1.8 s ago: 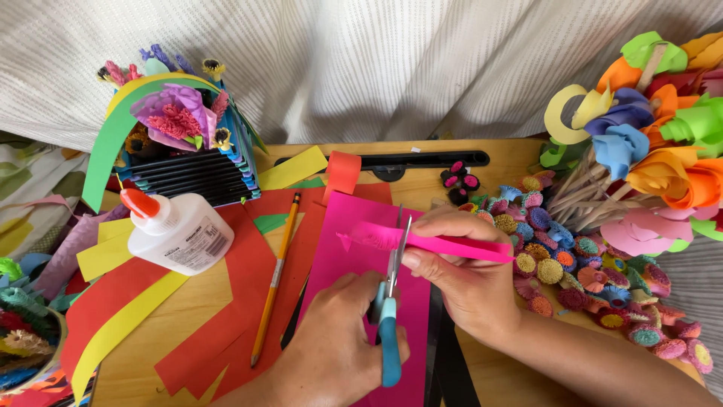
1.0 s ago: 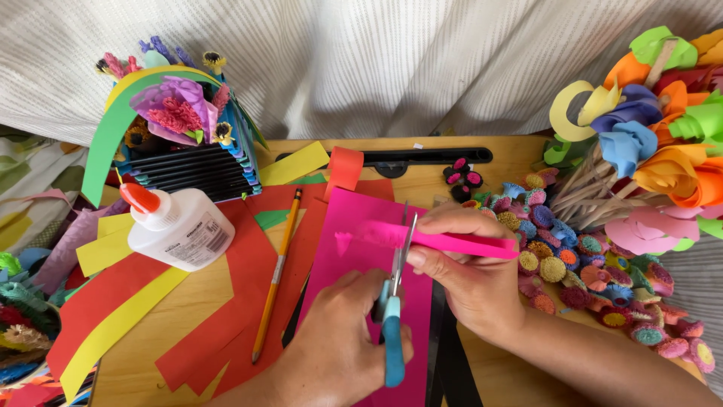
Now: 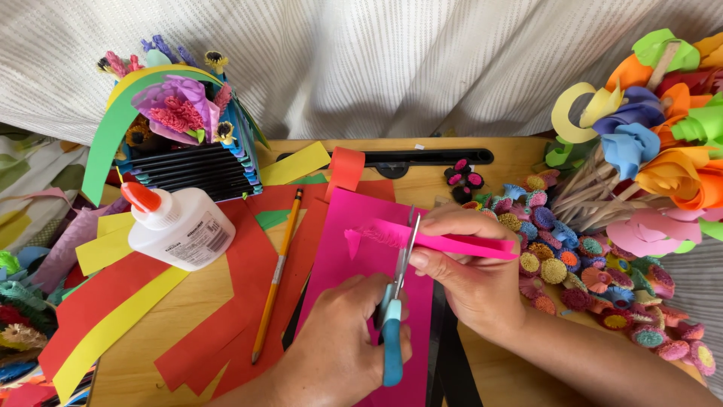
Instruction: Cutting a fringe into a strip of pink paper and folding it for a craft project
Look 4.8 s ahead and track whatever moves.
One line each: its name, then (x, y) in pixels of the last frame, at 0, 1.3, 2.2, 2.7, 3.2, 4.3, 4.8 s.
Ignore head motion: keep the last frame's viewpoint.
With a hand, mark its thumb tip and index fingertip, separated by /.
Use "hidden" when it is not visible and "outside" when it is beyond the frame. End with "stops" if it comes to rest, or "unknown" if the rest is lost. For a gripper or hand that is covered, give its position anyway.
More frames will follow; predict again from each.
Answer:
teal-handled scissors: (394, 295) (395, 295) (369, 322) stops
fringed pink paper strip: (432, 242) (431, 241) (441, 206) (417, 246) (412, 246) (402, 245) (398, 249)
left hand: (402, 330)/(397, 322) (403, 335)/(402, 318) (336, 340)/(357, 280) (346, 245)/(353, 228) (374, 261)/(378, 255) (370, 254)/(361, 247) (392, 277)/(361, 238)
right hand: (413, 258)/(424, 233) (414, 255)/(425, 231) (443, 208)/(443, 201) (410, 252)/(409, 241) (402, 257)/(399, 243) (396, 256)/(381, 232) (397, 254)/(381, 232)

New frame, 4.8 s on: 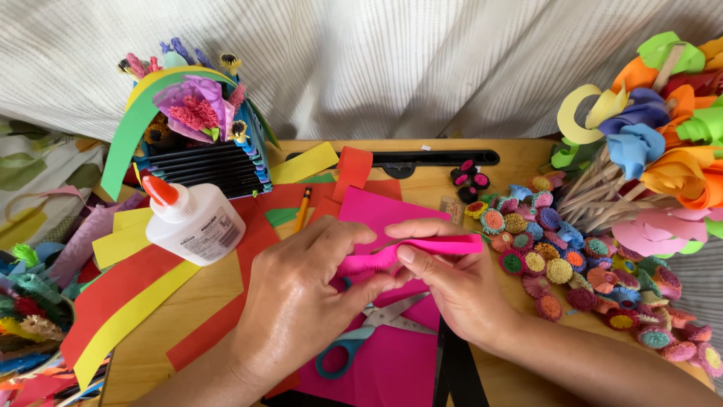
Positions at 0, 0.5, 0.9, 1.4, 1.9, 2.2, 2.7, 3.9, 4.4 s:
fringed pink paper strip: (404, 249) (414, 255) (412, 255) (408, 252) (422, 252) (424, 255) (430, 259) (424, 253) (428, 258)
left hand: (398, 276)/(368, 237) (379, 256)/(375, 263) (375, 258)/(369, 265) (395, 269)/(365, 265) (374, 256)/(368, 267) (377, 259)/(371, 270) (378, 262)/(371, 275) (374, 254)/(369, 270) (379, 260)/(376, 278)
right hand: (403, 253)/(387, 232) (391, 268)/(393, 243) (401, 272)/(393, 239) (396, 260)/(389, 241) (388, 273)/(387, 231) (399, 268)/(388, 229) (386, 279)/(385, 231) (382, 283)/(379, 231) (383, 276)/(380, 232)

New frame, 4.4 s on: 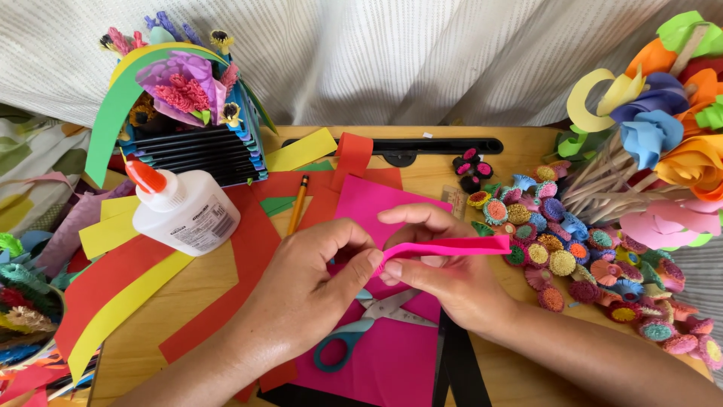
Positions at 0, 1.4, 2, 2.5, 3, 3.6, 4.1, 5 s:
right hand: (384, 267)/(381, 222) (394, 264)/(384, 217) (388, 267)/(381, 219) (386, 273)/(382, 218) (382, 275)/(379, 223) (381, 278)/(378, 219) (389, 266)/(378, 219) (394, 253)/(391, 216)

